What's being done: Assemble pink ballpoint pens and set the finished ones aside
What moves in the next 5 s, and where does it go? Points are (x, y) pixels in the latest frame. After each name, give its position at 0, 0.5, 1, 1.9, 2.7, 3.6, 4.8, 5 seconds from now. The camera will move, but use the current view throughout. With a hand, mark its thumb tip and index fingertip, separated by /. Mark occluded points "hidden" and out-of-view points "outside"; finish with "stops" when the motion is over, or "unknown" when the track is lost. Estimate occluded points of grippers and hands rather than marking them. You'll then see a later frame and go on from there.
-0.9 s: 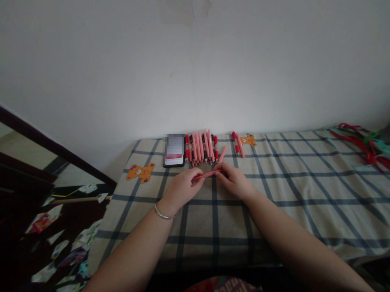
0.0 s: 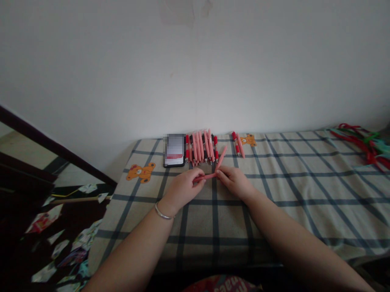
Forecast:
right hand: (216, 172)/(218, 180) (216, 174)/(213, 172) stops

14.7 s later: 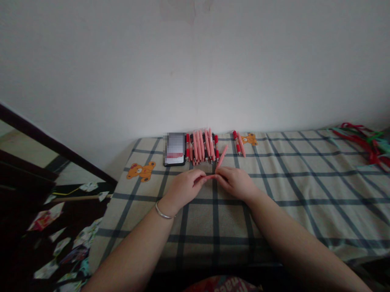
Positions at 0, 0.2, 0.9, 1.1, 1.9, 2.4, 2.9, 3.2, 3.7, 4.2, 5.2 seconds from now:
pink ballpoint pen: (206, 178) (205, 178) (206, 177) (205, 176) (205, 175) (204, 178) (204, 177) (203, 175) (200, 168) (199, 169) (196, 168)
left hand: (208, 179)/(206, 180) (207, 179)/(206, 179) (207, 180)/(206, 177) (207, 178)/(208, 178) (204, 176)/(206, 177) (203, 180)/(202, 179) (206, 179)/(204, 177) (202, 174)/(202, 170) (179, 158)/(192, 150) (181, 160)/(194, 173) (180, 160)/(191, 167)

